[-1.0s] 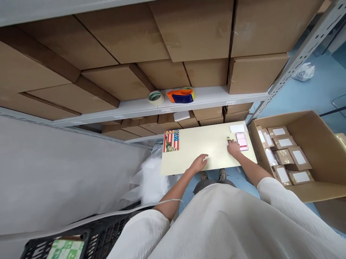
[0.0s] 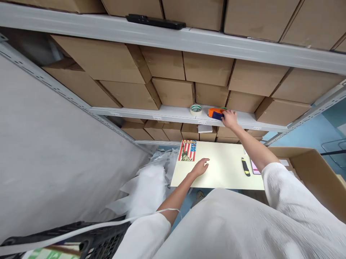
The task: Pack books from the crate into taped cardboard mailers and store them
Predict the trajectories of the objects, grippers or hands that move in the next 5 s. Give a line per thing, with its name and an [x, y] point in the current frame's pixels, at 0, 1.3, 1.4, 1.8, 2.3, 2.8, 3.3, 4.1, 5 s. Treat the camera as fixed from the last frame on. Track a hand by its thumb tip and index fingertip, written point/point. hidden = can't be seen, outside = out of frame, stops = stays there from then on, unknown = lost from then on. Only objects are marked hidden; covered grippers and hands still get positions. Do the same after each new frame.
orange and blue tape dispenser: [217, 114] [236, 162] stops
white foam wrapping sheet: [150, 188] [150, 188] [150, 188] [150, 188] [150, 188] [150, 188] [150, 188] [147, 190] [153, 177]
left hand: [208, 164]/[211, 160] [215, 174]/[217, 171] [214, 173]/[217, 170] [210, 168]/[213, 165] [186, 183]/[187, 176] [164, 196]/[163, 189] [156, 191]/[154, 185] [161, 192]/[159, 189] [154, 182]/[155, 174]
right hand: [221, 117]/[221, 113] [236, 169]/[236, 168] [236, 169]/[236, 168] [232, 160]/[231, 159] [196, 162]/[193, 162] [168, 178]/[165, 179] [158, 177]/[157, 179] unknown

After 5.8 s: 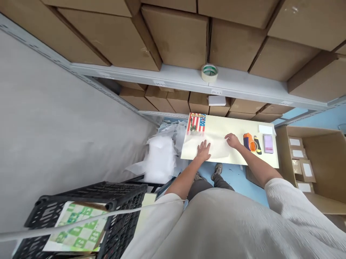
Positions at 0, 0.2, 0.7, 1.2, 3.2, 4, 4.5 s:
book with American flag cover: [197, 124] [197, 124] [197, 124] [197, 124] [210, 141] [208, 144] [208, 144]
white foam wrapping sheet: [208, 146] [208, 146] [205, 146] [201, 149] [199, 143] [205, 147] [205, 146]
left hand: [211, 155]/[211, 144] [211, 155]/[211, 145] [203, 153]/[205, 143] [195, 150]/[197, 142] [197, 143]/[197, 136] [204, 155]/[205, 143] [213, 157]/[218, 147]
right hand: [228, 140]/[224, 139] [226, 142]/[222, 139] [215, 156]/[214, 149] [210, 143]/[210, 139] [215, 144]/[216, 143] [225, 149]/[228, 147] [224, 149]/[225, 147]

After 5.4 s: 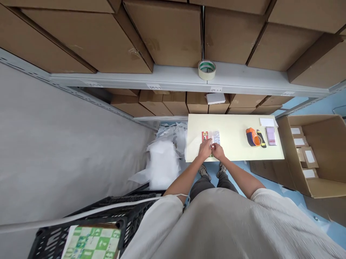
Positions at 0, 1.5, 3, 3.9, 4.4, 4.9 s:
book with American flag cover: [211, 143] [205, 142] [205, 141] [197, 127] stops
white foam wrapping sheet: [201, 146] [205, 142] [205, 141] [197, 127] stops
left hand: [208, 147]/[212, 139] [200, 140]/[200, 139] [199, 148]/[197, 142] [194, 134]/[191, 129] [198, 138]/[199, 133] [226, 145]/[228, 142]
right hand: [213, 149]/[211, 146] [212, 142]/[211, 142] [213, 145]/[214, 144] [204, 129]/[205, 128] [219, 134]/[218, 133] [256, 144]/[256, 142]

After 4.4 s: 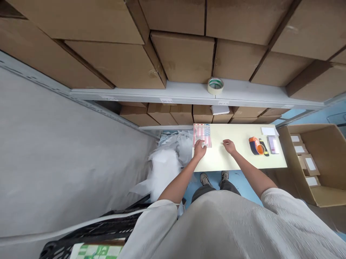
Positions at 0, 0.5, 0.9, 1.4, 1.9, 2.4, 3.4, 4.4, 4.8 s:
black and yellow utility knife: [264, 147] [264, 147] [263, 145] [269, 140] [273, 95] [264, 92] [276, 96] hidden hidden
left hand: [204, 147]/[205, 142] [231, 154]/[233, 151] [241, 156]/[242, 153] [244, 156]/[244, 153] [243, 151]/[243, 148] [237, 154]/[236, 152] [214, 174]/[212, 168] outside outside
right hand: [223, 143]/[222, 142] [260, 153]/[259, 151] [265, 153]/[263, 150] [270, 148]/[269, 144] [277, 105]/[274, 100] [270, 98]/[266, 94] [226, 157]/[222, 156] outside outside

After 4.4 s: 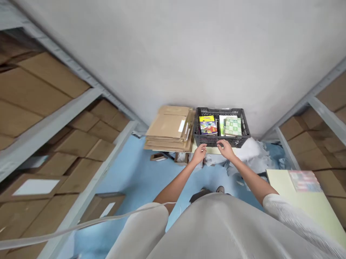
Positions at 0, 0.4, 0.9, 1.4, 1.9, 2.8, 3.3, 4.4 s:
brown cardboard mailer with white label: [169, 123] [169, 123] [171, 123] [170, 124] [168, 125] [168, 128] [171, 122] [272, 181]
left hand: [205, 150]/[207, 146] [178, 145]/[179, 140] [161, 139]/[164, 134] [158, 139]/[160, 134] [154, 139]/[156, 135] [149, 140]/[145, 133] [150, 133]/[145, 127] [255, 170]/[261, 160]
right hand: [219, 145]/[216, 144] [188, 140]/[185, 139] [172, 141]/[169, 134] [168, 137]/[168, 136] [167, 136]/[166, 134] [177, 119]/[181, 116] [181, 111]/[187, 110] [296, 213]/[299, 218]

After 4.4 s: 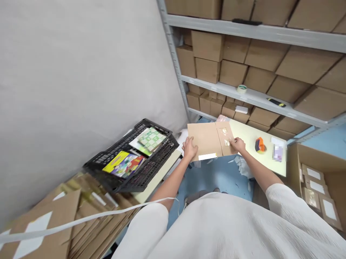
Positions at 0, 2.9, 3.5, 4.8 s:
brown cardboard mailer with white label: [211, 140] [245, 118] [245, 120] [242, 126]
left hand: [196, 147]/[194, 137] [232, 123]/[233, 115] [236, 121]/[234, 117] [235, 126]/[235, 121]
right hand: [230, 141]/[234, 141] [256, 123]/[257, 120] unknown

